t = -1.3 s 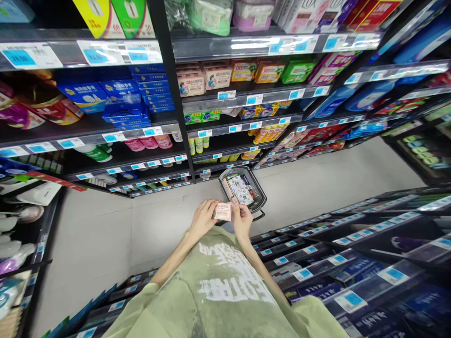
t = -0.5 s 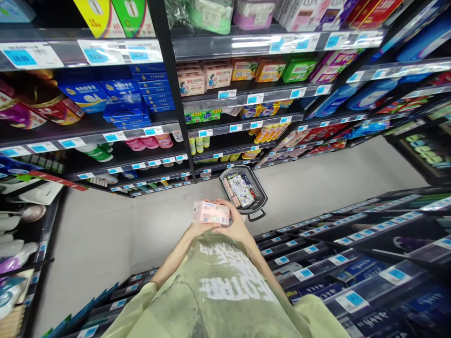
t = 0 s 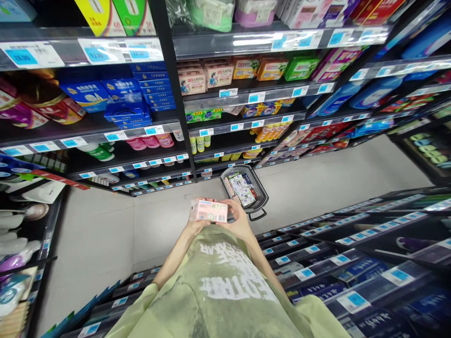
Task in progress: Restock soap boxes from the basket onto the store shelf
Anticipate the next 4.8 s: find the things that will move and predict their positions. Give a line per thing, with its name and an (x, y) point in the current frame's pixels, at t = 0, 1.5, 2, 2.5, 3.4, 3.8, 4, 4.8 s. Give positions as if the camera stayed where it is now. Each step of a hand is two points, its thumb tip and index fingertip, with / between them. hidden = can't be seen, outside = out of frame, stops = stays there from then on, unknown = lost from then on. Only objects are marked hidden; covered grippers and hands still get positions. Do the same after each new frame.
left hand: (210, 222)/(203, 201) (182, 209)/(196, 199) (183, 203)/(194, 204) (183, 198)/(196, 202) (188, 196)/(195, 200) (188, 198)/(195, 201) (188, 198)/(195, 201) (193, 195)/(202, 203)
right hand: (217, 224)/(224, 202) (219, 223)/(228, 211) (219, 222)/(227, 212) (219, 222)/(227, 214) (218, 223)/(226, 216) (219, 222)/(227, 215) (219, 222)/(227, 216) (221, 219)/(220, 203)

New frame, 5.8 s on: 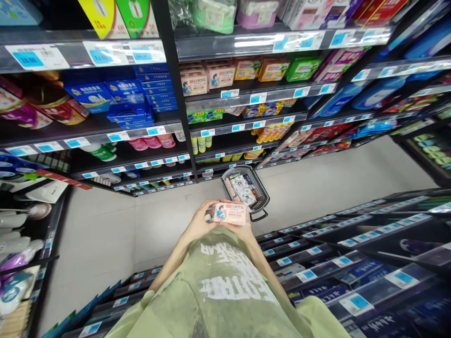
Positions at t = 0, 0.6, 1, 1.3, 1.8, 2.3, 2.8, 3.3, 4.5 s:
left hand: (222, 225)/(220, 203) (218, 226)/(213, 202) (217, 228)/(212, 202) (216, 228)/(211, 202) (214, 225)/(211, 203) (214, 224)/(211, 204) (216, 217)/(212, 205) (217, 210)/(216, 202) (225, 224)/(225, 202)
right hand: (221, 223)/(232, 205) (227, 226)/(236, 203) (226, 227)/(236, 203) (225, 227)/(235, 203) (226, 227)/(235, 204) (227, 227)/(235, 203) (230, 226)/(238, 202) (228, 222)/(240, 201) (224, 210)/(225, 207)

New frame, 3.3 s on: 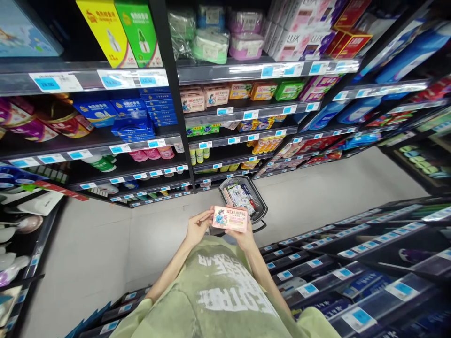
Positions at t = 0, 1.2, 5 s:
left hand: (214, 220)/(213, 212) (223, 234)/(223, 212) (249, 207)/(244, 206)
right hand: (225, 231)/(237, 210) (222, 220)/(223, 217) (259, 204)/(258, 203)

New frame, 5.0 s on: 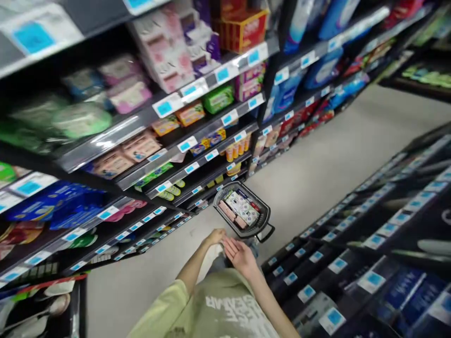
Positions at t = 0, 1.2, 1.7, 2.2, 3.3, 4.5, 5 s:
white and green soap box: (235, 200) (235, 200) (235, 200) (235, 200) (239, 200) (262, 218) (267, 214)
left hand: (234, 242)/(231, 240) (260, 238)/(258, 238) (232, 217)/(235, 218) unknown
right hand: (238, 243)/(236, 243) (285, 243)/(286, 248) unknown

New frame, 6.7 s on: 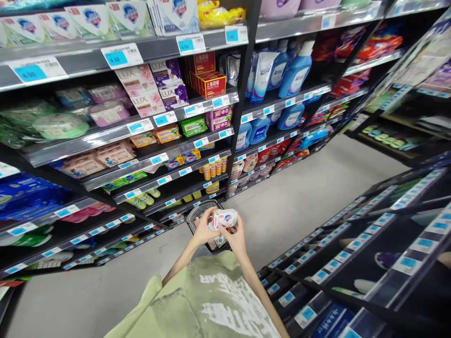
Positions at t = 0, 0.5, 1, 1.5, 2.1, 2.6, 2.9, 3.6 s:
white and green soap box: (225, 219) (227, 219) (239, 222) (242, 221) (228, 220) (222, 226) (224, 222) (225, 219)
left hand: (220, 231)/(217, 208) (225, 232)/(220, 210) (234, 228)/(232, 213) (234, 228)/(232, 213) (231, 228)/(225, 214) (228, 231)/(219, 214) (227, 230)/(218, 212) (220, 215)/(218, 216)
right hand: (222, 227)/(234, 212) (223, 229)/(243, 209) (254, 221)/(233, 212) (255, 220)/(234, 212) (225, 236)/(237, 210) (233, 231)/(237, 223) (234, 227)/(239, 215) (234, 219)/(232, 214)

